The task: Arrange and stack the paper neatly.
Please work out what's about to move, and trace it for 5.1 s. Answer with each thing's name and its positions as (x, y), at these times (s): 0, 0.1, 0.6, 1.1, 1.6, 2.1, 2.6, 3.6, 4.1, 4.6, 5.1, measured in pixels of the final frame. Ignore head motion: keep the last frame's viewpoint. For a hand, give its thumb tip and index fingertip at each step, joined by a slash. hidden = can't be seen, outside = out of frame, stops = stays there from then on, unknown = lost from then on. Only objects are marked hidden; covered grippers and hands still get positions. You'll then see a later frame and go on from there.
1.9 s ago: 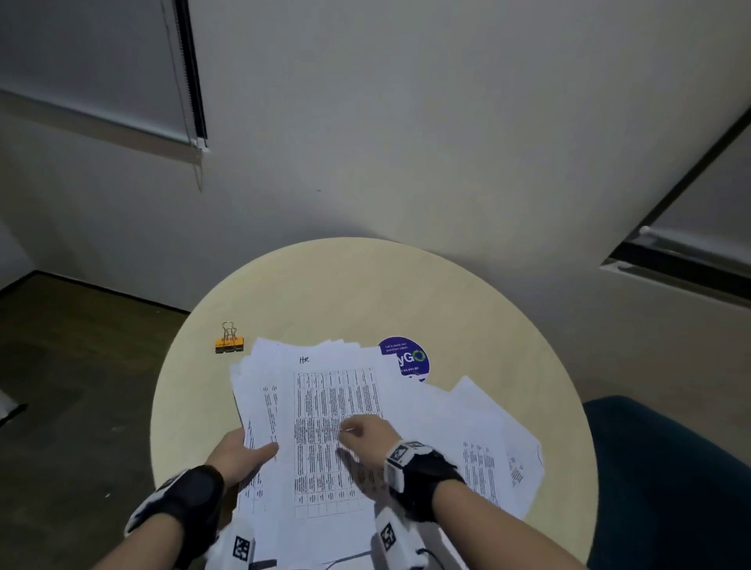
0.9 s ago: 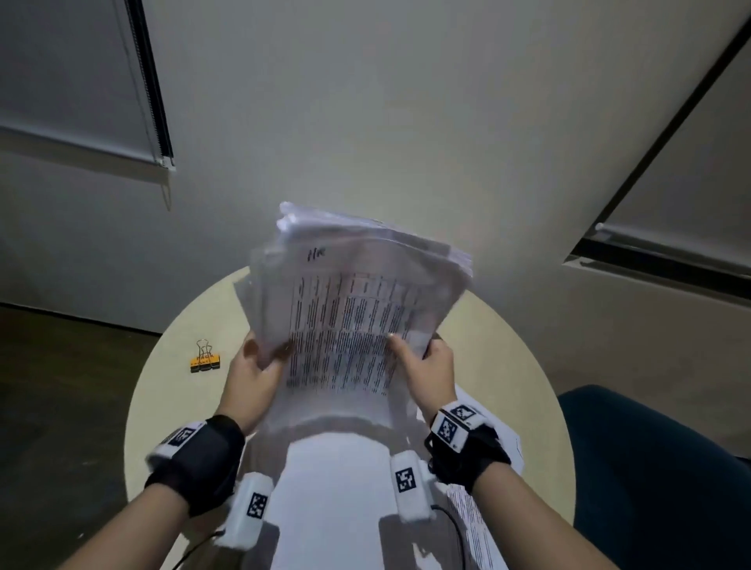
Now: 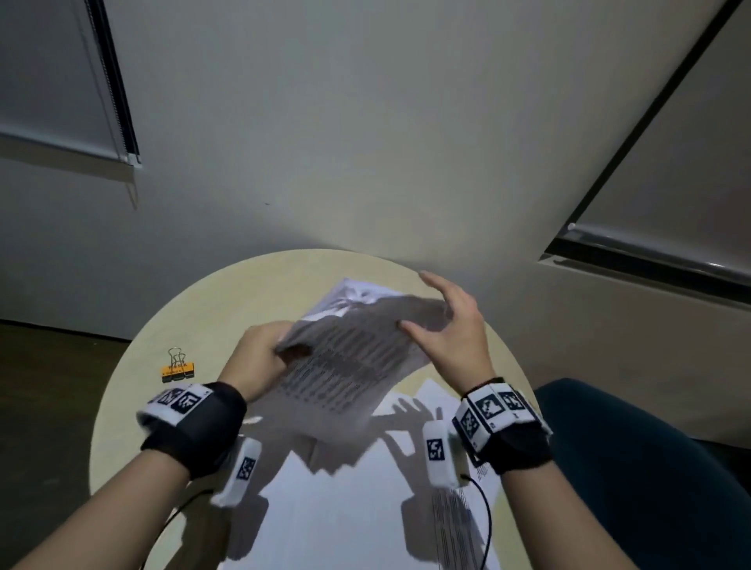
thick stack of printed paper: (350, 364) (351, 366) (333, 381) (330, 416) (322, 404) (323, 409) (313, 412) (328, 392) (270, 430) (243, 463) (243, 465)
loose blank-backed white sheets: (334, 517) (334, 517) (334, 517) (334, 517) (334, 517) (334, 517) (334, 517) (334, 517) (334, 517) (369, 454) (357, 446)
left hand: (309, 342)/(307, 344) (307, 345)/(306, 351) (257, 381)/(241, 356) (257, 408)/(256, 397) (258, 419)/(248, 403) (260, 423)/(253, 415) (262, 440)/(254, 435) (285, 391)/(287, 380) (244, 423)/(235, 412) (213, 462)/(193, 474) (211, 466)/(193, 474)
right hand: (402, 322)/(419, 275) (401, 331)/(398, 314) (398, 391)/(403, 382) (413, 406)/(406, 398) (399, 415)/(405, 395) (407, 420)/(413, 406) (341, 406)/(339, 331) (363, 393)/(369, 382) (354, 421)/(360, 417) (383, 486)/(440, 450) (381, 481)/(398, 462)

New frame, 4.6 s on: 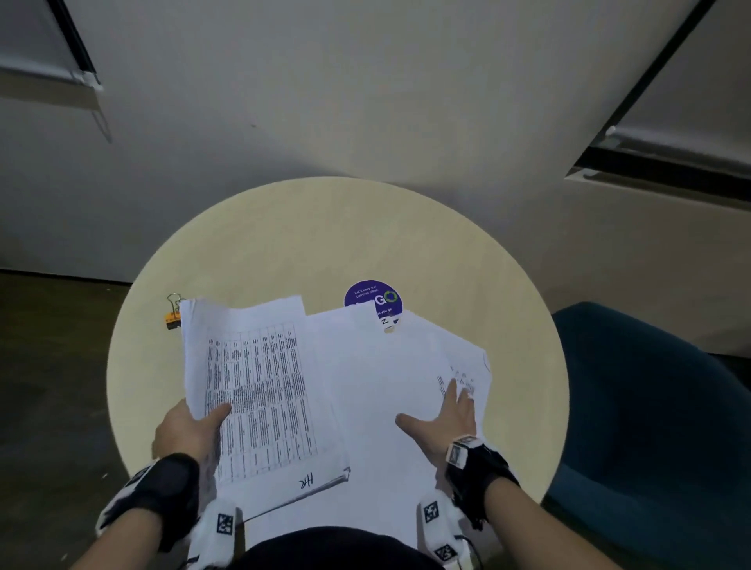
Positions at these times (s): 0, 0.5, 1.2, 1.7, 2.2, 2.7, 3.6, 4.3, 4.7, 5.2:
thick stack of printed paper: (258, 402) (259, 404) (258, 407) (276, 410) (245, 408) (268, 412) (267, 414) (268, 407) (290, 414) (273, 417)
loose blank-backed white sheets: (381, 405) (375, 398) (444, 311) (392, 311) (333, 368) (373, 341) (327, 361) (326, 368) (385, 282) (309, 394)
left hand: (228, 403)/(211, 414) (227, 407)/(211, 414) (226, 407)/(214, 411) (251, 409)/(232, 421) (235, 386)/(238, 398) (239, 398)/(240, 399) (240, 399)/(238, 408) (239, 397)/(238, 404) (223, 393)/(227, 404) (235, 391)/(237, 398)
right hand: (399, 418)/(455, 381) (397, 414)/(413, 395) (499, 322)/(492, 324) (434, 333)/(430, 336) (393, 357)/(389, 361) (431, 340)/(429, 339) (362, 337)/(353, 332) (366, 352)/(379, 358) (396, 290)/(386, 276) (305, 382)/(314, 353)

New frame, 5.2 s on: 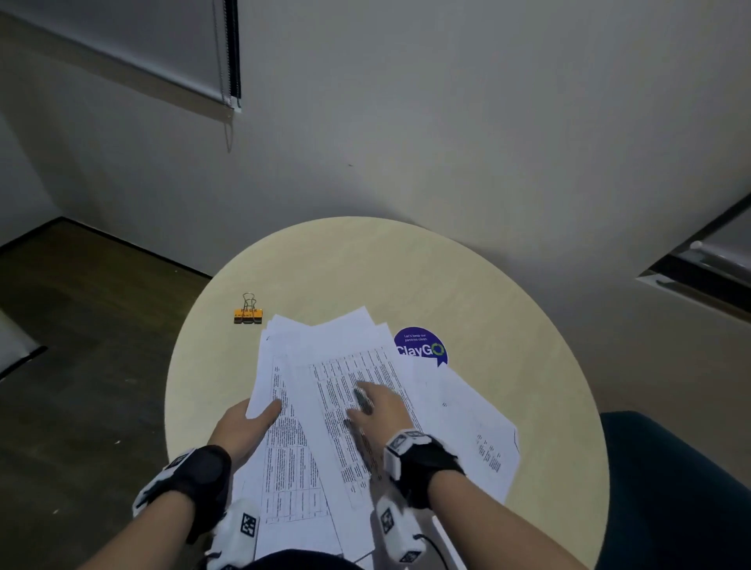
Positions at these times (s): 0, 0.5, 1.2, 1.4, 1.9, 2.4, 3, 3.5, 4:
thick stack of printed paper: (307, 435) (311, 424) (296, 445) (295, 444) (298, 446) (285, 442) (287, 432) (290, 433) (285, 427)
loose sheets with handwritten headings: hidden (420, 406) (421, 444) (434, 457) (473, 428) (377, 409) (353, 431) (371, 432) (362, 433)
left hand: (283, 398)/(279, 406) (286, 411)/(279, 406) (264, 435)/(257, 438) (263, 441)/(250, 443) (265, 441)/(253, 444) (266, 401)/(256, 419) (279, 429)/(265, 427) (279, 427)/(266, 423) (276, 409)/(266, 417)
right hand: (347, 409)/(359, 383) (379, 431)/(393, 452) (436, 463)/(466, 448) (455, 466)/(483, 444) (569, 416)/(568, 415) (392, 481)/(384, 489) (397, 448)/(433, 429) (425, 446)/(430, 448) (414, 466)/(422, 469)

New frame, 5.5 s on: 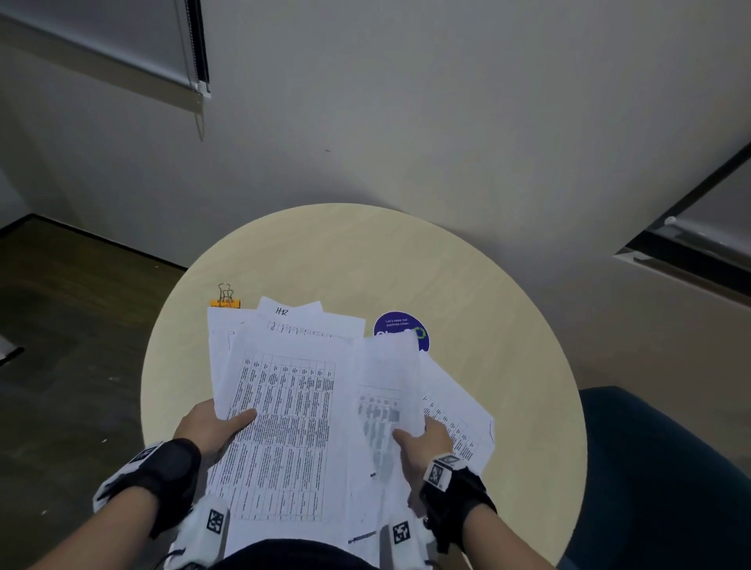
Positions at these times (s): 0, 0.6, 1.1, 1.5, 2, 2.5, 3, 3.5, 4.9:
thick stack of printed paper: (285, 433) (285, 433) (307, 421) (308, 398) (367, 263) (354, 329) (372, 303) (364, 358) (364, 380)
loose sheets with handwritten headings: (387, 411) (466, 369) (328, 420) hidden hidden hidden hidden hidden hidden
left hand: (253, 410)/(235, 426) (252, 411)/(233, 422) (237, 383)/(234, 413) (284, 382)/(275, 383) (336, 286)/(322, 259) (330, 320)/(322, 299) (345, 252)/(350, 237) (285, 327)/(280, 307) (304, 363)/(299, 344)
right hand: (394, 431)/(404, 428) (519, 376)/(509, 383) (387, 381)/(385, 371) (350, 402)/(380, 375) (414, 288)/(418, 279) (401, 306)/(430, 286) (449, 276)/(447, 290) (447, 391)/(449, 375) (433, 387)/(441, 382)

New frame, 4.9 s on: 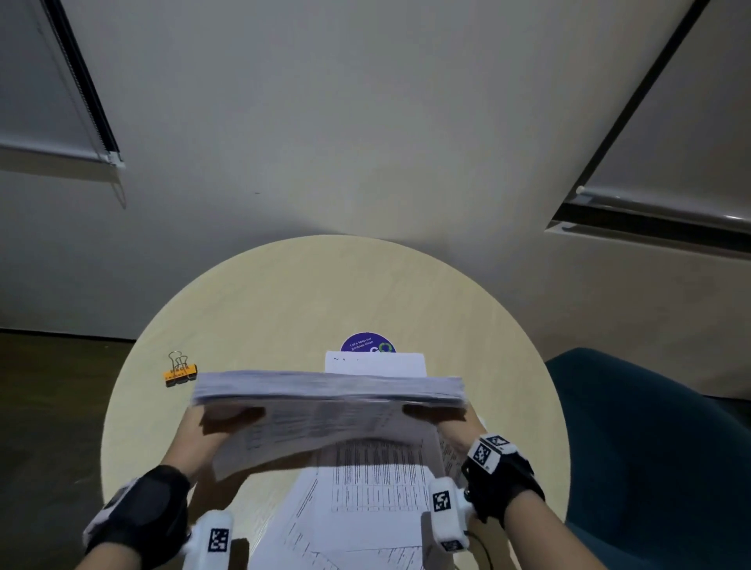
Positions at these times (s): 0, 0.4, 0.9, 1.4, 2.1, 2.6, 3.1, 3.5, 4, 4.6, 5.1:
thick stack of printed paper: (331, 414) (336, 387) (341, 320) (335, 372) (327, 348) (328, 354) (261, 460) (270, 458) (268, 466) stops
loose sheets with printed tables: (373, 470) (373, 470) (373, 470) (373, 470) (373, 470) (373, 470) (373, 470) (353, 427) (345, 432) (346, 421) (359, 438)
left hand: (267, 414)/(259, 396) (270, 398)/(266, 380) (260, 313)/(224, 258) (304, 379)/(290, 347) (299, 361)/(290, 338) (293, 376)/(289, 366) (225, 470)/(208, 483) (236, 468)/(215, 480) (235, 475)/(209, 486) stops
right hand: (399, 402)/(408, 394) (409, 366)/(446, 310) (385, 340)/(389, 329) (365, 400)/(375, 378) (366, 372)/(385, 347) (374, 352)/(393, 345) (375, 440)/(390, 415) (340, 469)/(382, 415) (343, 458)/(378, 396) (366, 450)/(401, 408) (402, 421)/(426, 401)

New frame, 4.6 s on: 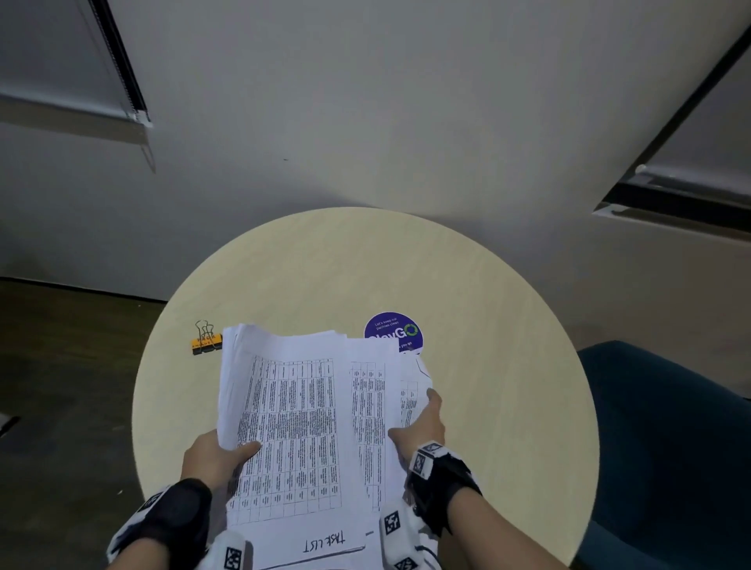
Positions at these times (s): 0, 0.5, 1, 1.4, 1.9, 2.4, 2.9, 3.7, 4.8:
thick stack of printed paper: (291, 441) (288, 442) (284, 443) (277, 445) (300, 434) (299, 437) (290, 436) (264, 433) (297, 417)
loose sheets with printed tables: (381, 423) (397, 442) (433, 360) (343, 400) (309, 429) hidden hidden hidden hidden
loose sheets with printed tables: hidden hidden (375, 459) (375, 459) (375, 459) (390, 441) (456, 362) (372, 435) (440, 438)
left hand: (257, 450)/(235, 459) (258, 445)/(235, 456) (253, 447)/(231, 457) (252, 428)/(241, 450) (244, 444)/(243, 440) (244, 441)/(242, 433) (230, 452)/(236, 437) (243, 451)/(242, 436) (255, 398)/(257, 389)
right hand: (388, 432)/(426, 393) (427, 408)/(452, 389) (475, 354)/(477, 352) (389, 388)/(380, 373) (407, 426)/(431, 420) (393, 425)/(405, 421) (527, 335)/(522, 334) (438, 419)/(433, 412) (399, 397)/(424, 373)

